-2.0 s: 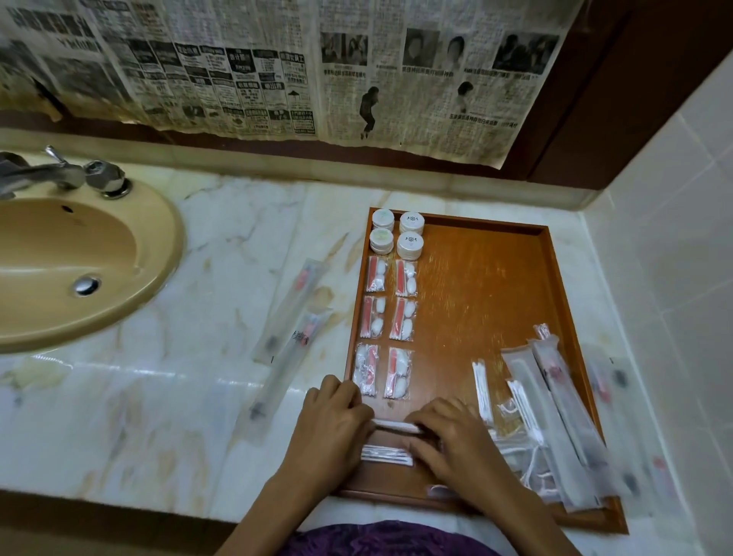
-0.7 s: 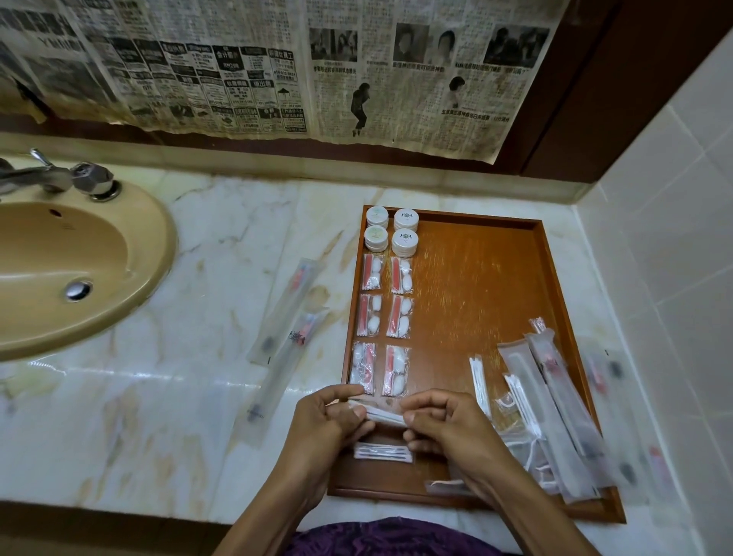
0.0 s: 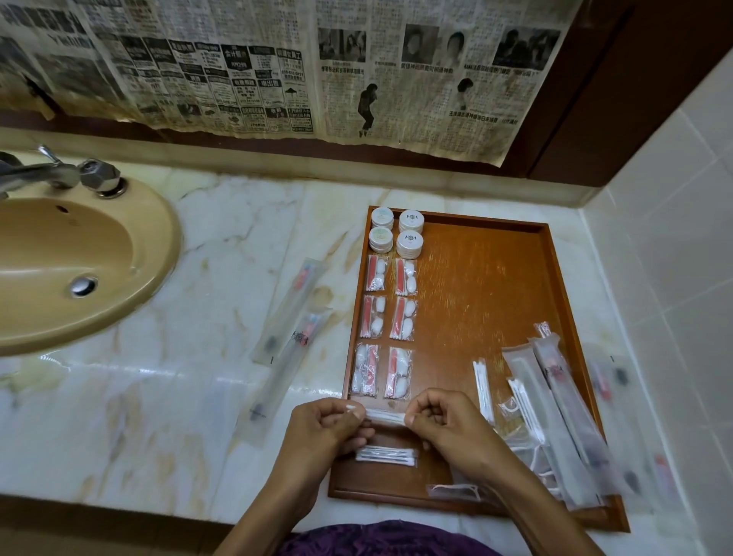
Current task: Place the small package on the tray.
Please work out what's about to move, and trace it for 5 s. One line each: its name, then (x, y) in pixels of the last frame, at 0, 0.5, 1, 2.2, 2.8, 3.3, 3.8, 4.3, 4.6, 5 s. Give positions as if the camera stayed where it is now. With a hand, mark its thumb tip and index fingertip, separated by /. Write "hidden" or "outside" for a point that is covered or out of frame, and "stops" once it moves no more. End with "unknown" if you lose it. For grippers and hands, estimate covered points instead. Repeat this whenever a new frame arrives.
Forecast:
small packet of cotton swabs: (386, 455) (386, 455) (386, 455) (386, 455) (386, 455) (386, 455) (382, 445) (379, 426) stops
left hand: (364, 406)/(365, 415) (365, 403)/(366, 419) (365, 420)/(368, 417) (365, 402)/(360, 412) (358, 443)/(352, 445) (356, 431)/(350, 433) (356, 469)/(342, 469) (351, 455)/(341, 454) (352, 454)/(342, 455) (362, 441)/(357, 441)
right hand: (407, 418)/(405, 423) (409, 408)/(410, 421) (397, 429)/(401, 445) (409, 417)/(403, 423) (409, 429)/(405, 422) (406, 423)/(403, 411) (404, 456)/(404, 454) (400, 438)/(399, 437) (401, 439)/(400, 435) (406, 435)/(404, 432)

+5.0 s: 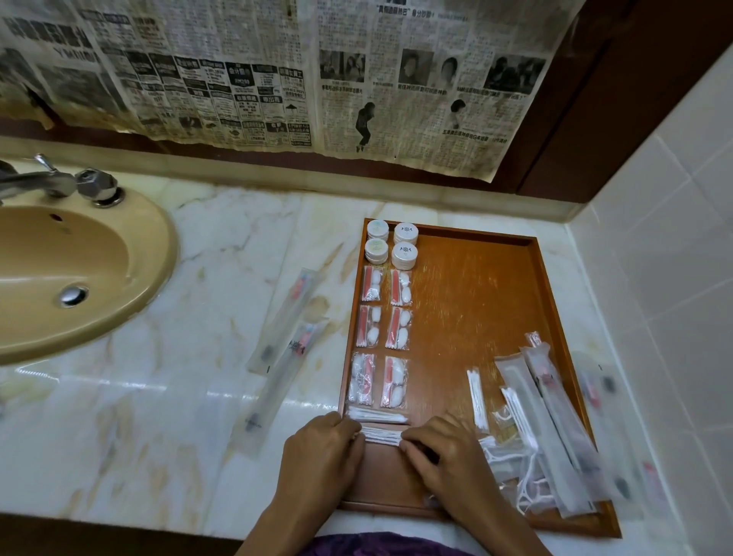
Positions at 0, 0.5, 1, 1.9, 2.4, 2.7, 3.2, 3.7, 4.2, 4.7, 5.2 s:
small packet of cotton swabs: (476, 399) (476, 399) (483, 403) (375, 466) (369, 454) (376, 448) stops
small packet of cotton swabs: (519, 417) (521, 414) (563, 439) (375, 481) (375, 481) (375, 481) (375, 481) (375, 481) (370, 479) (370, 470) (370, 470)
left hand: (359, 451)/(354, 450) (458, 403)/(467, 396) (476, 393)/(470, 392) (368, 497)/(356, 504) (347, 459)/(345, 460) (343, 474)/(337, 473) (344, 472)/(335, 476) (349, 469)/(338, 471) (344, 496)/(337, 488) (346, 488)/(335, 485) (348, 487)/(336, 486)
right hand: (403, 444)/(401, 441) (513, 428)/(524, 420) (552, 424)/(547, 417) (394, 470)/(393, 472) (375, 472)/(382, 473) (396, 462)/(391, 463) (395, 464)/(394, 464) (394, 457)/(393, 457) (391, 479)/(393, 478) (390, 467)/(393, 469) (390, 471)/(393, 470)

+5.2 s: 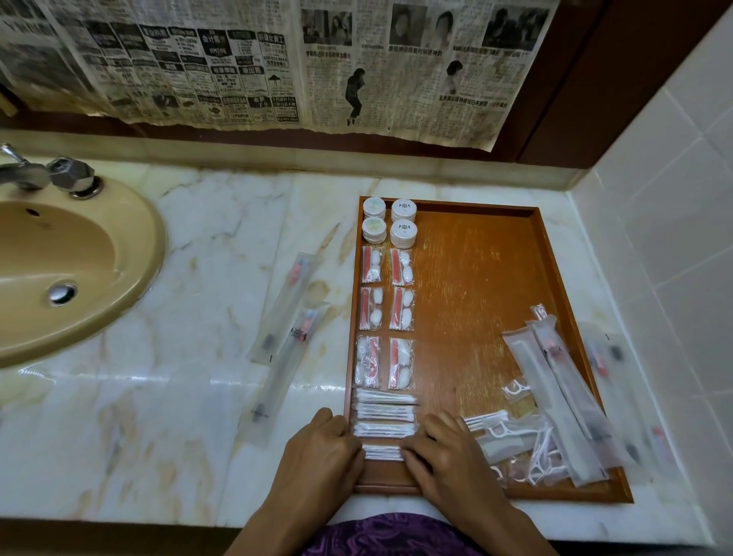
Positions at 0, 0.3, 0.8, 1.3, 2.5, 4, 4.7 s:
small packet of cotton swabs: (484, 420) (484, 420) (470, 426) (504, 403) (466, 394) (377, 474) (382, 479)
long frosted toothbrush package: (283, 371) (283, 371) (283, 371) (283, 371) (283, 371) (283, 371) (300, 358)
left hand: (360, 470)/(348, 471) (363, 467)/(350, 470) (433, 424)/(424, 430) (504, 412)/(491, 403) (306, 402)/(309, 385) (300, 415)/(301, 407) (288, 388)/(288, 388)
right hand: (401, 452)/(404, 451) (402, 450)/(404, 451) (482, 430)/(475, 428) (563, 397)/(563, 351) (482, 394)/(474, 390) (404, 472)/(405, 480) (384, 410)/(371, 405)

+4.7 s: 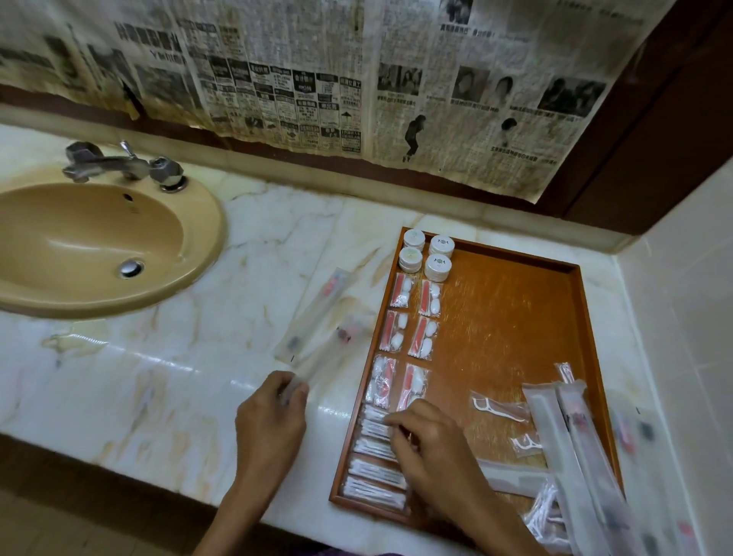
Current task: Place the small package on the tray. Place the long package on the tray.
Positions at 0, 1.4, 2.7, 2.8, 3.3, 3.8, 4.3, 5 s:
long frosted toothbrush package: (320, 360) (555, 394) (553, 397) (554, 394) (547, 403) (543, 388) (546, 388) (548, 380)
left hand: (303, 385)/(303, 385) (521, 388)/(506, 360) (502, 336)/(509, 351) (492, 340)/(502, 355) (501, 372)/(497, 377) (492, 362)/(494, 367) (491, 365)/(492, 371) (497, 358)/(493, 364)
right hand: (389, 427)/(377, 420) (625, 412)/(623, 404) (599, 428)/(593, 441) (605, 420)/(596, 427) (607, 416)/(599, 429) (616, 402)/(594, 410) (609, 404)/(595, 406) (618, 394)/(594, 403)

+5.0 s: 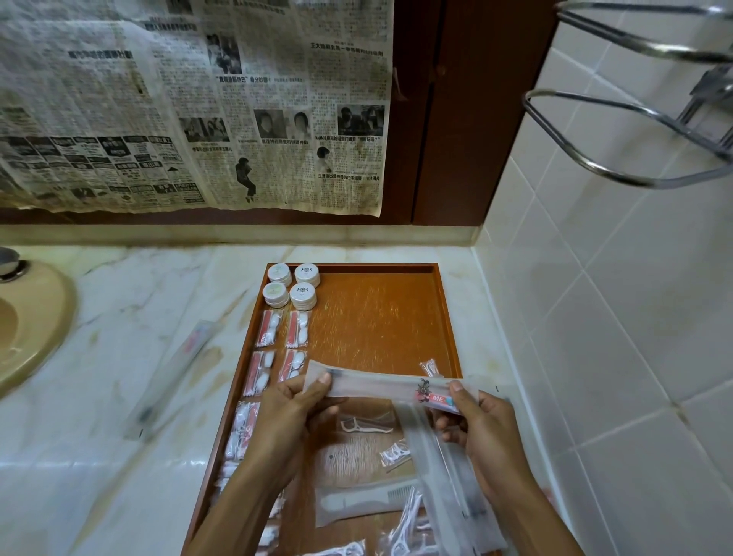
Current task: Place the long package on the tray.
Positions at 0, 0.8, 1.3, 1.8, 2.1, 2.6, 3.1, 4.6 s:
long frosted toothbrush package: (389, 386) (380, 280) (383, 283) (384, 282) stops
long frosted toothbrush package: (171, 378) (171, 378) (171, 378) (171, 378) (171, 378) (171, 378) (171, 378) (343, 402)
left hand: (330, 379)/(339, 384) (338, 270)/(333, 286) (339, 269)/(329, 270) (341, 268)/(331, 268) (342, 266)/(332, 274) (311, 304)/(313, 307) (152, 412)/(134, 410) (280, 403)/(275, 379)
right hand: (450, 383)/(434, 397) (435, 267)/(431, 274) (428, 265)/(435, 269) (428, 265)/(434, 265) (430, 260)/(432, 257) (387, 302)/(386, 294) (263, 380)/(260, 382) (355, 398)/(356, 374)

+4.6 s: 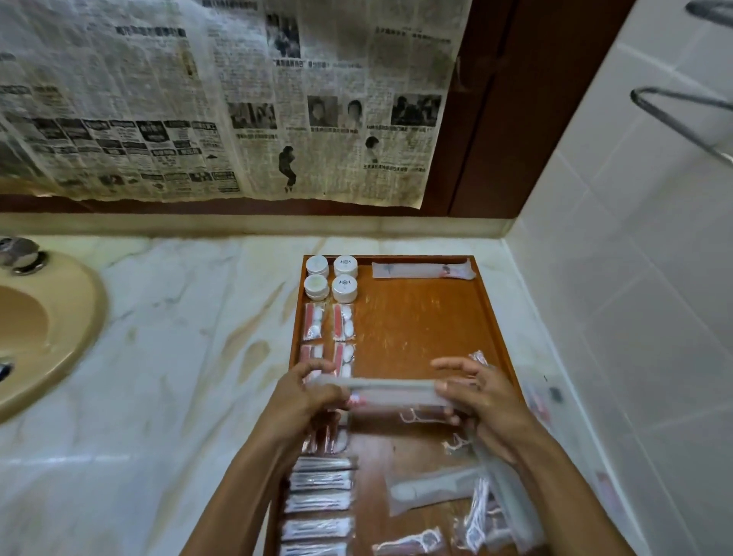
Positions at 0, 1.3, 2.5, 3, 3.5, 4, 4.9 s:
long frosted toothbrush package: (389, 393) (386, 371) (386, 377) (386, 381) (388, 388) (375, 386) (381, 388)
left hand: (353, 397)/(342, 373) (334, 357)/(343, 359) (330, 370)/(332, 362) (334, 372)/(337, 366) (332, 373)/(339, 372) (321, 361)/(330, 368) (320, 368)/(331, 373)
right hand: (433, 391)/(426, 367) (446, 384)/(450, 361) (454, 394)/(449, 374) (440, 403)/(444, 367) (438, 403)/(440, 377) (438, 387)/(435, 390) (451, 402)/(444, 384)

